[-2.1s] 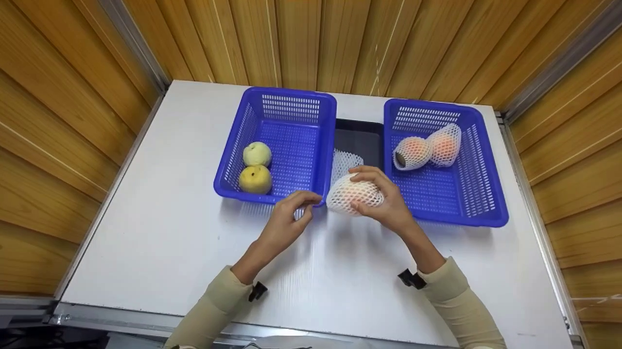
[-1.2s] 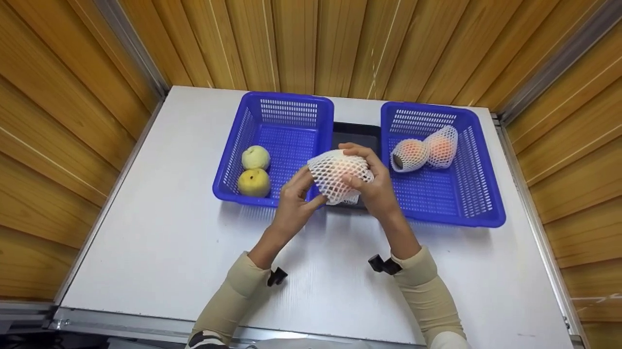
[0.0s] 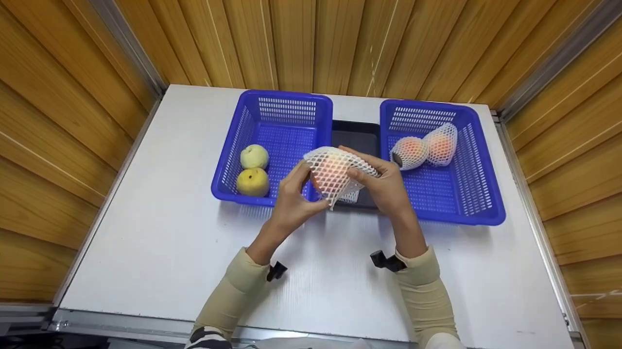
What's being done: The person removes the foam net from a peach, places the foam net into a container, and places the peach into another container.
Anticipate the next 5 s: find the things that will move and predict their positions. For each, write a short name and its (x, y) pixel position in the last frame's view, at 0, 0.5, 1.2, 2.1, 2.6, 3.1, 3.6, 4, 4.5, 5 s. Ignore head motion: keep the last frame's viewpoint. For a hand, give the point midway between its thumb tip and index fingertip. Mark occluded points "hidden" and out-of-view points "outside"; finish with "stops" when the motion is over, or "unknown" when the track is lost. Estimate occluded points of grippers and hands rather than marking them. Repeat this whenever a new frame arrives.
pink-orange peach: (331, 175) (321, 172) (295, 162) (288, 160) (286, 158) (287, 145) (284, 140) (283, 150) (284, 164) (284, 176)
white foam net: (337, 174) (345, 167) (367, 157) (349, 171) (357, 159) stops
left hand: (334, 183) (325, 178) (300, 167) (294, 164) (293, 162) (294, 148) (294, 144) (292, 155) (294, 169) (293, 183)
right hand: (351, 163) (364, 161) (386, 156) (339, 188) (356, 171) (353, 167) (349, 166) (352, 165) (374, 164) (373, 170)

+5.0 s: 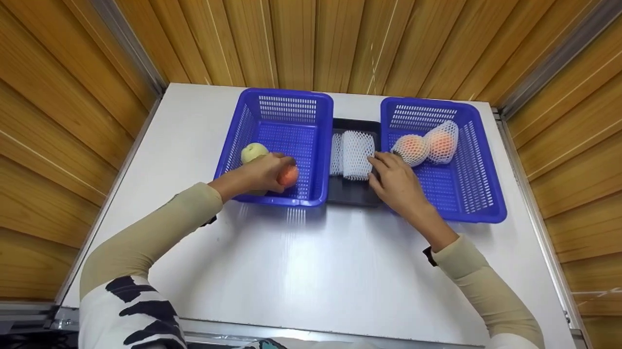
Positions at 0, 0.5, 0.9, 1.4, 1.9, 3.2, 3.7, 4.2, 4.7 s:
left hand: (294, 181) (294, 190) (299, 189) (319, 175) (342, 183) (386, 194) (392, 191) stops
right hand: (374, 168) (373, 169) (375, 169) (396, 155) (427, 145) (458, 123) (457, 129) (457, 137) (454, 145)

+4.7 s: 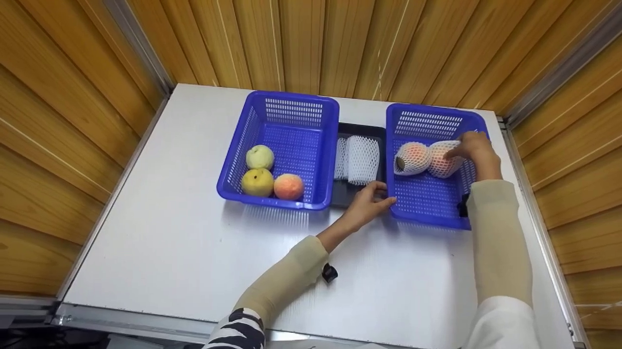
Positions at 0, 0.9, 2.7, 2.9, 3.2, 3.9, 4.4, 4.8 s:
pink-orange peach: (444, 160) (443, 162) hidden (454, 182) (447, 182) (450, 179) (454, 164) (450, 159)
white foam net: (444, 157) (442, 159) hidden (451, 182) (446, 182) (448, 179) (451, 163) (446, 159)

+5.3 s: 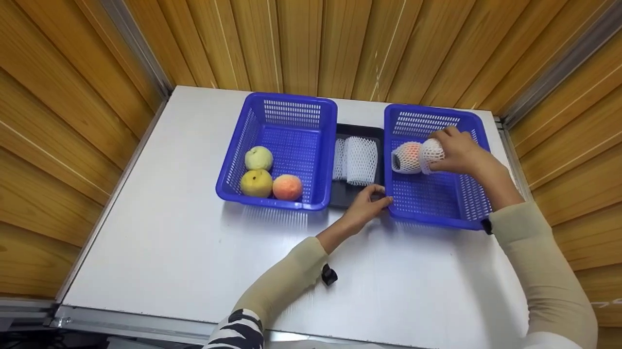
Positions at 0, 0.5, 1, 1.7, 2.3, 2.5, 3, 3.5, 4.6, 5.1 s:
pink-orange peach: (439, 156) (424, 155) (400, 160) (365, 186) (350, 218) (345, 225) (345, 228) (348, 225) (340, 232) (341, 231)
white foam net: (434, 156) (420, 154) (397, 160) (363, 186) (347, 218) (343, 225) (343, 228) (346, 225) (338, 233) (338, 231)
left hand: (395, 199) (376, 190) (365, 185) (338, 191) (326, 200) (324, 203) (323, 212) (326, 217) (333, 241) (328, 237)
right hand: (434, 157) (422, 156) (400, 162) (363, 189) (347, 221) (344, 230) (341, 228) (347, 214) (338, 240) (339, 240)

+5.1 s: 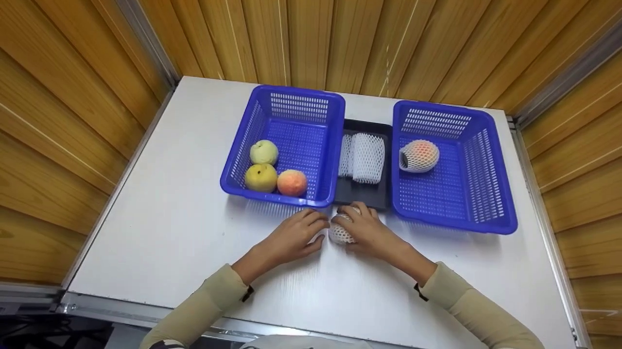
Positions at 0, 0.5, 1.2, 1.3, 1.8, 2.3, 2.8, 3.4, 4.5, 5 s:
pink-orange peach: (345, 229) (357, 213) (361, 178) (361, 177) (360, 174) (355, 172) (350, 177) (336, 177) (301, 157) (292, 157)
white foam net: (342, 229) (355, 213) (358, 178) (358, 177) (356, 173) (348, 173) (346, 176) (353, 173) (384, 143) (371, 131)
left hand: (332, 235) (335, 225) (339, 194) (340, 191) (344, 185) (350, 184) (348, 189) (342, 185) (312, 166) (304, 166)
right hand: (343, 237) (354, 214) (361, 171) (361, 170) (363, 166) (354, 166) (352, 171) (366, 171) (397, 149) (380, 139)

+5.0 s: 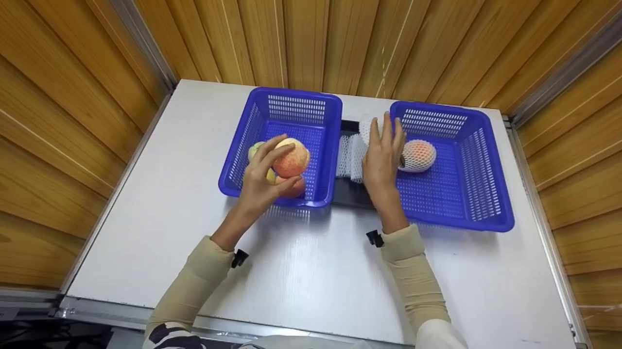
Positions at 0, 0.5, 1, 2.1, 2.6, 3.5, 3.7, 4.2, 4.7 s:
pink-orange peach: (290, 158) (290, 158) (291, 156) (282, 140) (287, 140) (289, 148) (291, 152) (292, 157) (293, 159)
white foam net: (368, 132) (360, 155) stops
left hand: (302, 166) (303, 166) (303, 164) (296, 147) (300, 147) (302, 153) (305, 156) (308, 161) (309, 150)
right hand: (377, 139) (351, 163) (340, 171) (384, 158) (414, 146) (422, 146) (421, 147) (423, 155) (424, 155)

